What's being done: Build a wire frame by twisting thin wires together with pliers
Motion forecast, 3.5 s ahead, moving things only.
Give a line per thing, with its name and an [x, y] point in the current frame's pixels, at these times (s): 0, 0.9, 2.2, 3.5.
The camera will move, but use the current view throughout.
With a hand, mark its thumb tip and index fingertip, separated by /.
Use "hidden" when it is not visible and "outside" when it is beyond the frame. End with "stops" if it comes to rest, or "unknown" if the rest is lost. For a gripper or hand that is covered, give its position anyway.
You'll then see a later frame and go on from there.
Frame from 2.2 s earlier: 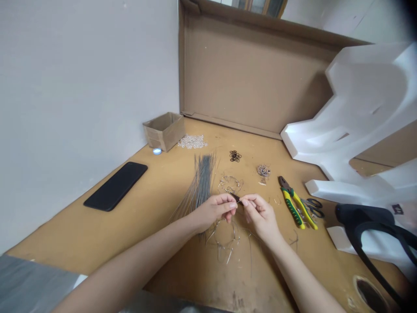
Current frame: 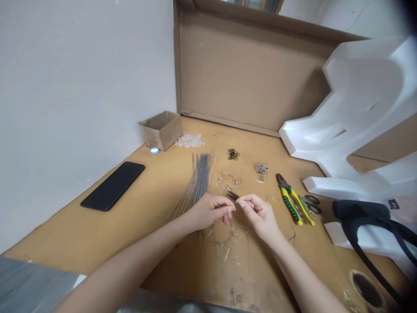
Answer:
thin twisted wire piece: [235, 208] [235, 208] [234, 214] [233, 217]
left hand: [234, 209]/[233, 217] [235, 210]/[235, 210] [223, 214]/[222, 215] [227, 207]/[233, 210]

